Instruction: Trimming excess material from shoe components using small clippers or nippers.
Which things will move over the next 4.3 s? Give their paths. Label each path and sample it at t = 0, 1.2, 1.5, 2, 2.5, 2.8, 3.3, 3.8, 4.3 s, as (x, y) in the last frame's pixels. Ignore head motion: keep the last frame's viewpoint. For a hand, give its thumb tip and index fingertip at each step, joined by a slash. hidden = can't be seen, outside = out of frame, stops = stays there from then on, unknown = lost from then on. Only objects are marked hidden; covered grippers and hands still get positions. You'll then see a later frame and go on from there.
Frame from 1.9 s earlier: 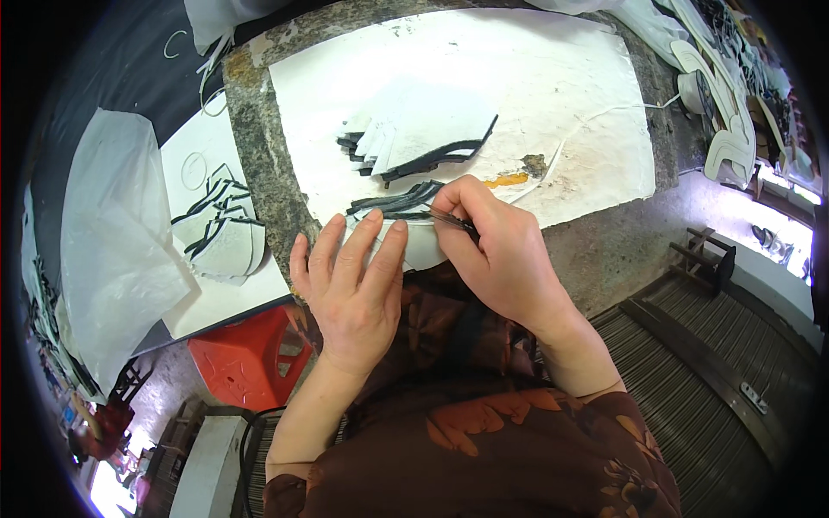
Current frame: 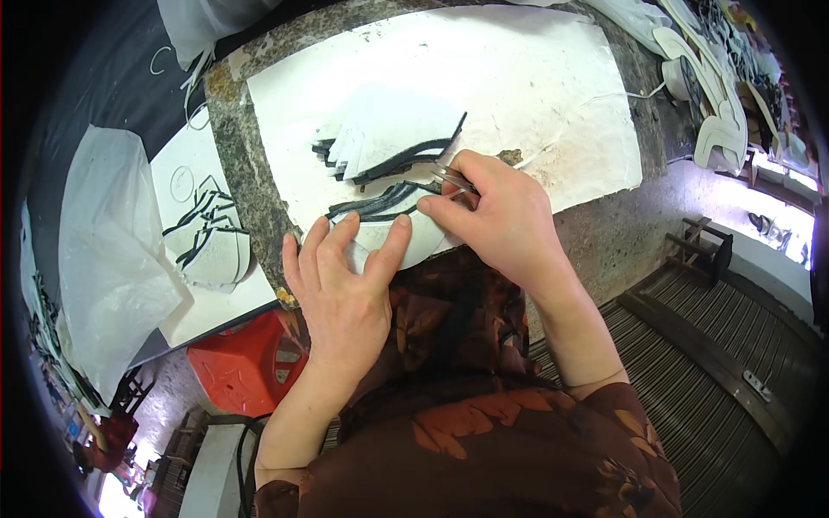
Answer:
small black thread snips: (460, 183) (481, 231) (452, 237) (462, 234) (442, 229) (450, 198) (464, 248) (409, 307) (417, 289)
white shoe panel with black edge: (402, 237) (404, 290) (402, 284) (420, 279) (427, 278) (422, 276) (315, 305) (218, 263) (218, 263)
thin white reinforcing tape: (560, 135) (581, 142) (575, 138) (575, 139) (572, 142) (580, 139) (570, 155) (554, 179) (554, 179)
left hand: (368, 261)/(403, 225) (404, 269)/(400, 273) (400, 261)/(404, 255) (413, 262)/(417, 237) (420, 254)/(424, 227) (412, 254)/(418, 233) (297, 301)/(303, 266) (383, 302)/(369, 235) (370, 279)/(364, 273)
right hand: (428, 201)/(461, 193) (461, 254)/(448, 234) (475, 224)/(439, 216) (473, 248)/(434, 217) (451, 238)/(434, 217) (456, 216)/(440, 196) (453, 262)/(434, 241) (423, 309)/(392, 289) (417, 307)/(388, 286)

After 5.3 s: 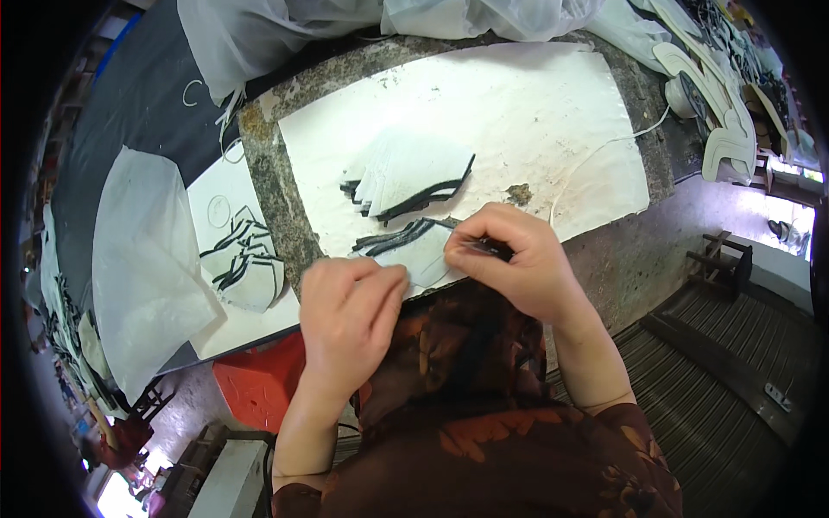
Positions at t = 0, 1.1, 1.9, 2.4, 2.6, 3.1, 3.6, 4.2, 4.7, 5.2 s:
small black thread snips: (487, 247) (406, 259) (424, 246) (426, 242) (426, 240) (450, 233) (459, 229) (464, 220) (467, 214) (485, 232)
thin white reinforcing tape: (570, 175) (536, 181) (546, 179) (551, 171) (554, 168) (561, 167) (567, 163) (570, 161) (581, 158) (587, 165)
left hand: (399, 292)/(399, 270) (403, 308)/(404, 281) (404, 302)/(400, 281) (409, 299)/(389, 259) (417, 296)/(393, 254) (410, 278)/(396, 250) (408, 279)/(405, 252) (405, 286)/(425, 244) (406, 279)/(394, 235) (411, 275)/(395, 242)
right hand: (454, 252)/(460, 243) (403, 262)/(404, 248) (414, 249)/(419, 242) (420, 246)/(423, 237) (419, 244)/(423, 237) (436, 237)/(443, 229) (443, 233)/(451, 227) (445, 224)/(455, 219) (447, 222)/(456, 214) (452, 243)/(448, 222)

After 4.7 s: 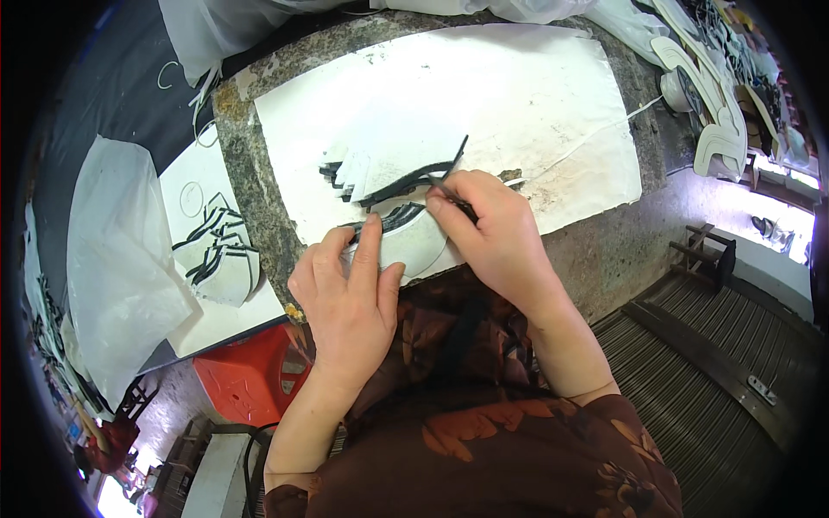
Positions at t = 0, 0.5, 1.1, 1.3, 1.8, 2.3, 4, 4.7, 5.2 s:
small black thread snips: (456, 199) (475, 219) (465, 241) (470, 234) (488, 234) (482, 272) (479, 251) (476, 246) (459, 268)
white shoe panel with black edge: (408, 246) (407, 252) (415, 250) (413, 253) (412, 280) (418, 305) (430, 299) (418, 328) (386, 329)
thin white reinforcing tape: (579, 145) (586, 152) (593, 156) (588, 152) (587, 162) (587, 167) (583, 165) (569, 173) (547, 182)
left hand: (390, 268)/(378, 222) (396, 264)/(379, 229) (394, 262)/(406, 228) (395, 260)/(401, 225) (400, 285)/(389, 245) (418, 289)/(412, 292) (422, 276)/(429, 252) (383, 314)/(389, 294) (378, 319)/(382, 305)
right hand: (435, 207)/(444, 199) (440, 230)/(436, 208) (445, 237)/(435, 211) (443, 235)/(441, 214) (444, 254)/(446, 235) (483, 281)/(461, 276) (453, 275)/(453, 252) (432, 278)/(444, 276) (415, 289)/(426, 283)

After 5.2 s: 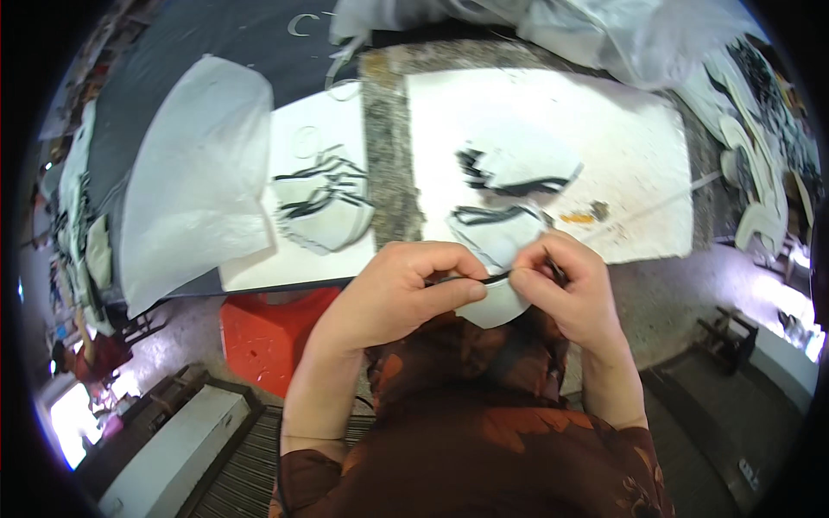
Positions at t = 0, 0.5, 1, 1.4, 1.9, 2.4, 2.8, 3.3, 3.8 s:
small black thread snips: (554, 267) (506, 310) (491, 327) (556, 261) (488, 237) (484, 236) (491, 234) (481, 233) (480, 232)
white shoe panel with black edge: (492, 299) (322, 214) stops
thin white reinforcing tape: (635, 212) (621, 229) (617, 240) (628, 223) (616, 199) stops
left hand: (471, 297)/(476, 286) (308, 211)/(292, 172) (478, 283)/(475, 276) (468, 277)/(471, 256) stops
right hand: (514, 276)/(522, 274) (500, 313)/(479, 303) (487, 341)/(477, 315) (521, 256)/(522, 256) (490, 244)/(492, 234) (488, 241)/(491, 231) stops

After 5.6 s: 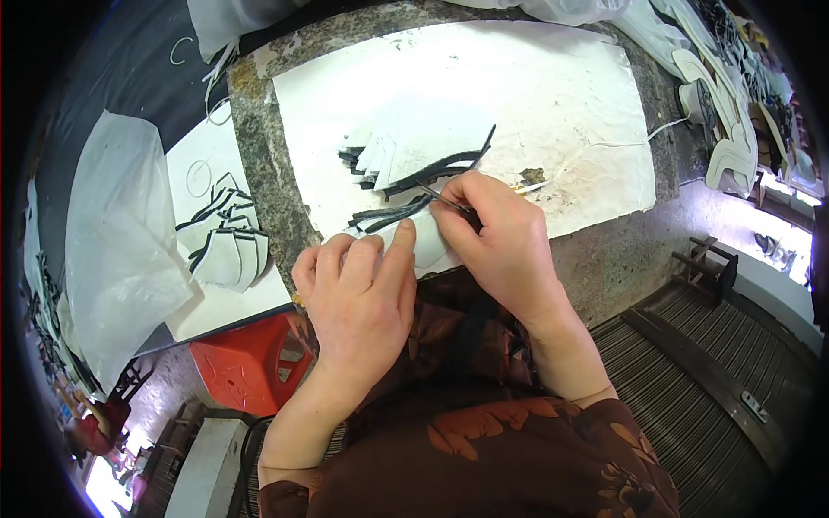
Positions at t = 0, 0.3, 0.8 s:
left hand: (401, 261)/(405, 227) (400, 263)/(414, 225) (397, 259)/(395, 210)

